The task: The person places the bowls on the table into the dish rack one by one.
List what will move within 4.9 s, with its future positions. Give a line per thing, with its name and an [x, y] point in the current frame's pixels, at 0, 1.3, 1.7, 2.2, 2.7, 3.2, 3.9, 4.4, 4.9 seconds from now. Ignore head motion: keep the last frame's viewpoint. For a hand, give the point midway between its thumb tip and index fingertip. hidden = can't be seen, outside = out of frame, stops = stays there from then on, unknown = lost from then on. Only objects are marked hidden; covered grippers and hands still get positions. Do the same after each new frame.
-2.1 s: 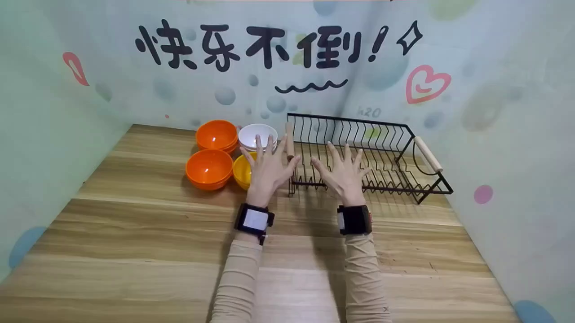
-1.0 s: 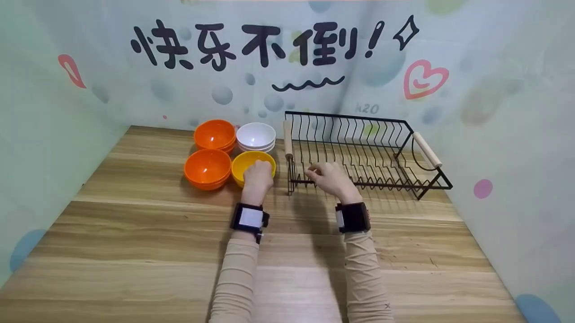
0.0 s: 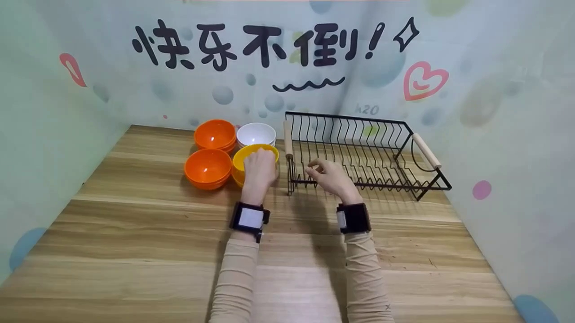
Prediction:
yellow plastic bowl: [254, 156] [311, 130] [313, 133] [320, 135] [321, 136] [321, 136] [311, 132] [307, 139] [304, 141]
left hand: [269, 159] [314, 149] [316, 149] [296, 145] [291, 151] stops
right hand: [305, 161] [328, 129] [331, 129] [336, 131] [336, 132] [335, 129] [315, 120] [307, 123] [302, 123]

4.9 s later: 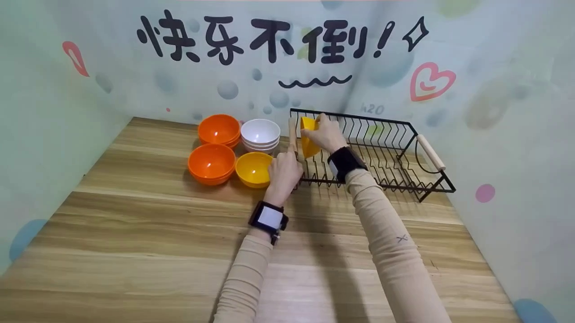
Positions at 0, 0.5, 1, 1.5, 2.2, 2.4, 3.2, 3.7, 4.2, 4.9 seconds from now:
yellow plastic bowl: [310, 138] [306, 143] [302, 144] [302, 144] [307, 144] [309, 146] [310, 150] stops
yellow plastic bowl: [254, 169] [254, 169] [254, 169] [254, 169] [254, 169] [254, 169] [254, 169] [257, 170] [257, 168] [266, 133]
left hand: [293, 147] [293, 147] [293, 144] [293, 143] [295, 147] [295, 148] [280, 171] [272, 167] [270, 163] [273, 142]
right hand: [308, 121] [304, 124] [301, 126] [301, 124] [302, 129] [304, 133] [311, 154] [306, 157] [306, 156] [312, 136]

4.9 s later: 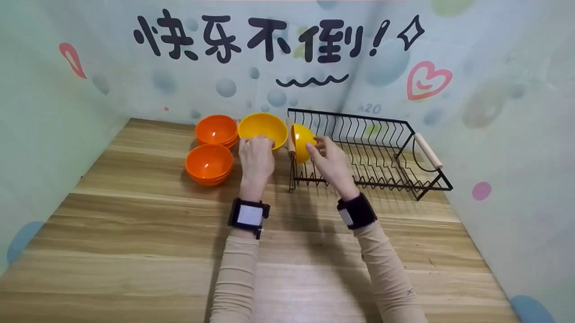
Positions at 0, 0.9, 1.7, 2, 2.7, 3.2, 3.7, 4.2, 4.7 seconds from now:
yellow plastic bowl: [262, 132] [300, 127] [312, 128] [321, 129] [337, 128] [339, 132] [332, 137] [322, 140] [314, 143]
left hand: [269, 140] [299, 145] [305, 143] [295, 132] [290, 150] stops
right hand: [308, 135] [309, 119] [319, 121] [331, 121] [348, 117] [350, 119] [338, 123] [324, 123] [313, 120]

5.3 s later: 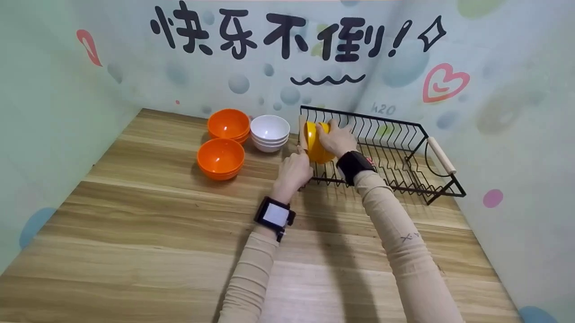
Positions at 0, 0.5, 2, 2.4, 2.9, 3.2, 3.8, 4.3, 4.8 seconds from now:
left hand: [301, 149] [301, 149] [301, 149] [302, 149] [302, 149] [302, 145] [290, 126] [279, 134] [279, 135]
right hand: [322, 119] [320, 119] [339, 118] [347, 133] [337, 158] [336, 163] stops

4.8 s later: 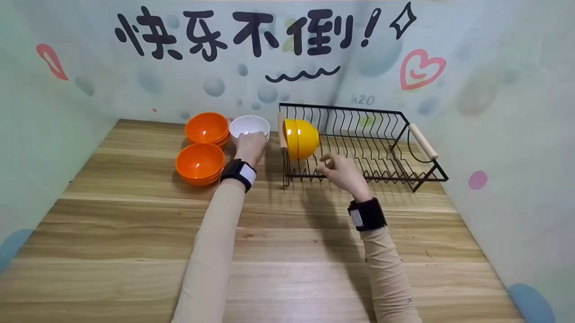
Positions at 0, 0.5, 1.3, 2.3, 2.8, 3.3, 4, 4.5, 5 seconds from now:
white plastic bowl: [250, 127] [250, 125] [276, 100] [341, 137] [345, 139] [344, 141] [347, 142] [343, 130] [330, 128]
left hand: [259, 134] [260, 132] [280, 117] [330, 152] [328, 146] [284, 137] stops
right hand: [316, 159] [316, 159] [322, 145] [356, 130] [360, 132] [362, 133] [363, 130] [350, 108] [332, 105]

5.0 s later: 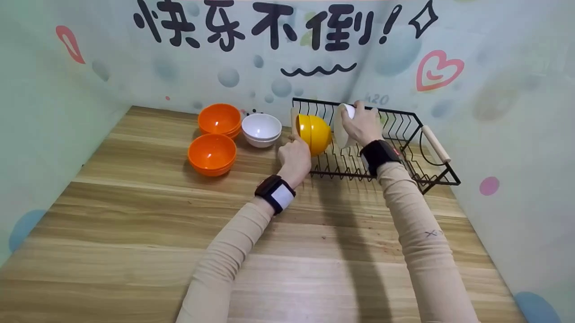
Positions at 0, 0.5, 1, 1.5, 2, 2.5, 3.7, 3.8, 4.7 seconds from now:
white plastic bowl: [344, 125] [334, 126] [329, 130] [326, 130] [324, 132] [326, 137] stops
left hand: [295, 135] [295, 135] [295, 136] [294, 135] [293, 134] [293, 134] [270, 131] stops
right hand: [347, 102] [331, 108] [327, 112] [325, 112] [322, 114] [332, 133] [333, 149] stops

